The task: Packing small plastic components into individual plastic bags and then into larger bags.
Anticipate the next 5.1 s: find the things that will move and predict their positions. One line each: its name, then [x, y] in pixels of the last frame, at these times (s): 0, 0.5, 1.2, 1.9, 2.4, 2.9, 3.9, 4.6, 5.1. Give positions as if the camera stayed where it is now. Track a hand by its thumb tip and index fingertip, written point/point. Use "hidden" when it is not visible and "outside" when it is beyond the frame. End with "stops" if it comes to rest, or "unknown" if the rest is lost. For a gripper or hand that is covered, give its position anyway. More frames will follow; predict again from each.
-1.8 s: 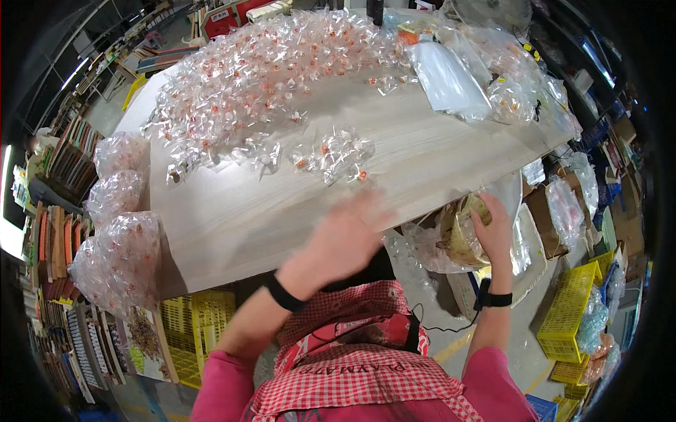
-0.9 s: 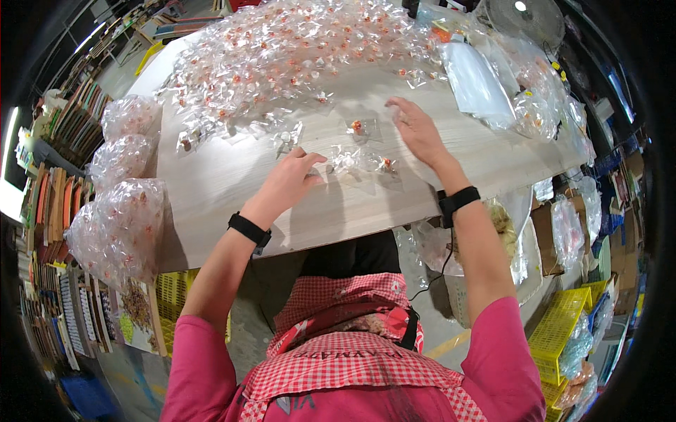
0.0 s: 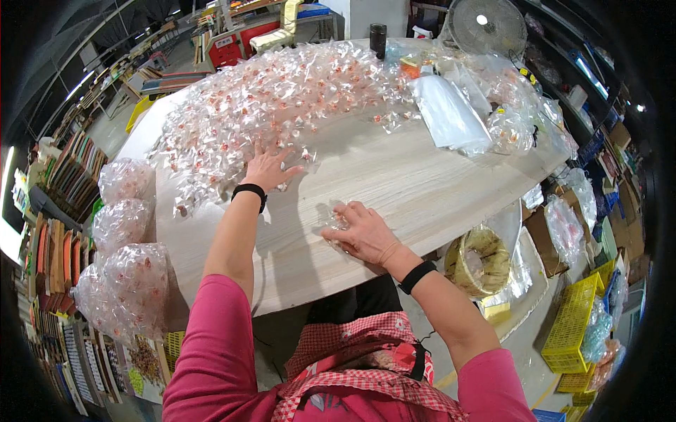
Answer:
bunch of small clear packets with orange parts: [340, 219] [452, 236] hidden hidden hidden hidden hidden hidden hidden
bunch of small clear packets with orange parts: [272, 169] [332, 184] [312, 213] [324, 215] [330, 208] [342, 209] hidden [341, 202] [368, 202]
handful of small clear packets: hidden hidden [347, 164] [326, 161] [372, 178] [390, 174] [404, 181] [474, 238] [479, 250]
left hand: [301, 171]/[290, 147] [355, 218]/[357, 195] [327, 238]/[314, 202] [324, 242]/[316, 211] [325, 235]/[314, 205] [330, 235]/[322, 203] unknown
right hand: [340, 239]/[331, 229] [451, 235]/[447, 226] [373, 200]/[373, 165] [341, 172]/[333, 158] [367, 187]/[370, 167] [386, 187]/[385, 168] [396, 186]/[404, 182] [471, 246]/[475, 245] [473, 259]/[481, 235]

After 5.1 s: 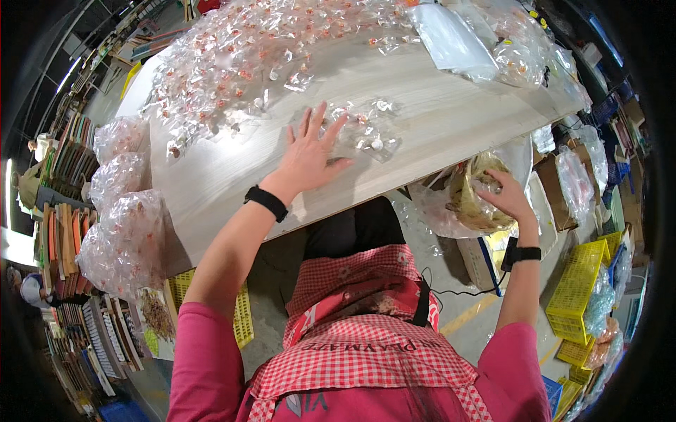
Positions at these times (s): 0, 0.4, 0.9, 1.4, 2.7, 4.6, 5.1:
bunch of small clear packets with orange parts: [364, 127] [362, 124] [362, 120] [353, 122] [479, 192] hidden hidden
right hand: [479, 190]/[487, 166] [376, 150]/[375, 89] [379, 143]/[380, 95] [360, 111]/[352, 95] [483, 215]/[477, 187] [437, 150]/[434, 149] [488, 210]/[470, 185]

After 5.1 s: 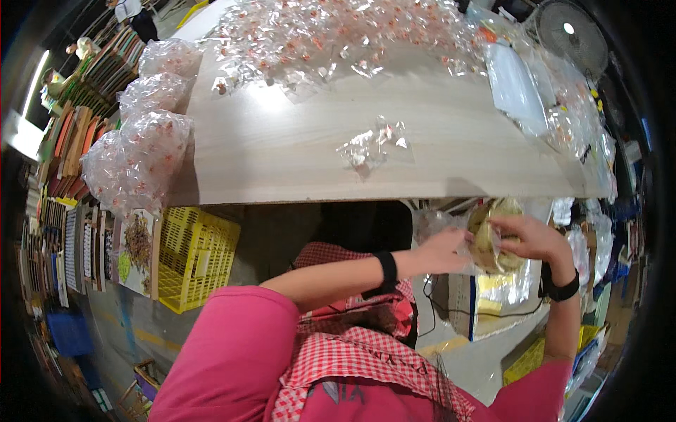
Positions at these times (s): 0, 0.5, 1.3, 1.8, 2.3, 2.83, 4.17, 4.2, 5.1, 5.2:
few small clear packets: [372, 145] [366, 147] [418, 138] [416, 136] [453, 135] hidden hidden hidden hidden hidden
bunch of small clear packets with orange parts: hidden hidden [363, 46] [393, 75] [403, 121] [382, 128] [404, 138] [404, 138] [446, 154] [472, 172]
left hand: [467, 261]/[468, 237] [355, 258]/[374, 232] [383, 69]/[367, 43] [389, 104]/[389, 79] [382, 163]/[397, 133] [368, 160]/[382, 136] [361, 143]/[376, 108] [357, 141]/[368, 108] [323, 105]/[345, 85] [305, 89]/[318, 57]
right hand: [500, 251]/[491, 221] [355, 150]/[365, 113] [417, 147]/[418, 136] [416, 139]/[417, 129] [448, 132]/[450, 123] [399, 131]/[394, 109] [498, 226]/[512, 207] [496, 216]/[511, 198] [434, 164]/[436, 147] [469, 185]/[474, 169]

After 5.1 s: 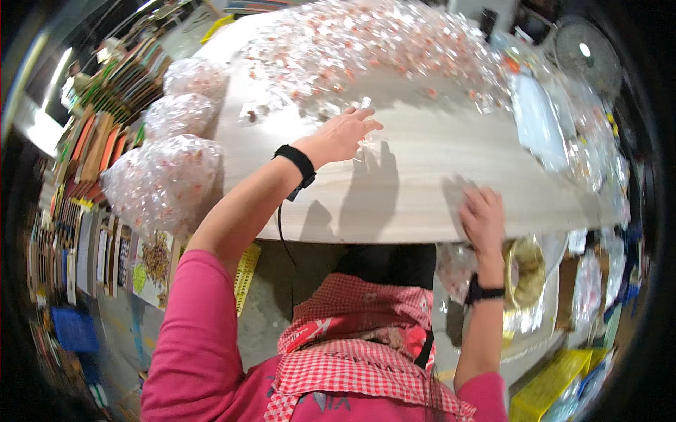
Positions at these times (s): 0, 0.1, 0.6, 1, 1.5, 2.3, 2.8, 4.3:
bunch of small clear packets with orange parts: [475, 200] [498, 217] hidden hidden hidden hidden hidden hidden
bunch of small clear packets with orange parts: hidden hidden [343, 113] [393, 129] [432, 175] [456, 171] stops
left hand: [359, 146]/[382, 127] [340, 127]/[354, 94] [347, 115]/[325, 92] [401, 156]/[394, 114] [413, 192]/[420, 165] [381, 171]/[381, 140] [382, 169]/[381, 139] [387, 167]/[384, 140]
right hand: [462, 210]/[466, 194] [494, 229]/[500, 213] [524, 261]/[533, 251] [490, 199]/[495, 181] [451, 174]/[454, 150] [480, 178]/[484, 153] [544, 139]/[528, 140] [529, 244]/[541, 225]

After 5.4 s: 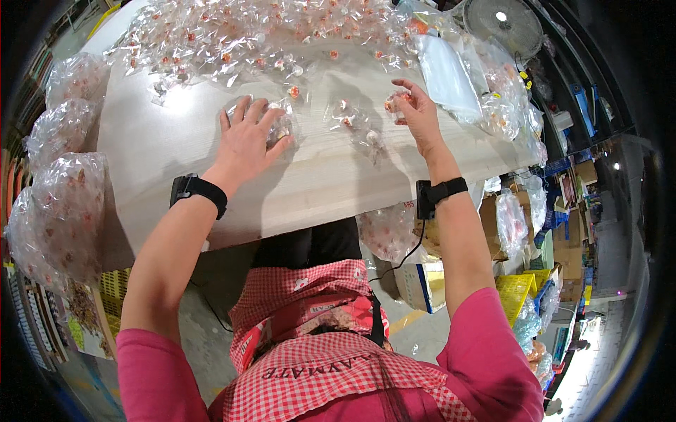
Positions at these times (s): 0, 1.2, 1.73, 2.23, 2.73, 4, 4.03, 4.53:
left hand: [286, 139]/[277, 112] [344, 176]/[347, 154] [398, 293]/[401, 287] [385, 269]/[388, 265] [382, 230]/[385, 227] [398, 293]/[395, 279] [398, 290]/[395, 277] [392, 268]/[391, 254]
right hand: [393, 97]/[392, 83] [479, 187]/[481, 176] [372, 196]/[368, 192] [330, 234]/[318, 232] [303, 245]/[285, 249] [361, 187]/[357, 177] [357, 188]/[352, 178] [305, 248]/[287, 247]

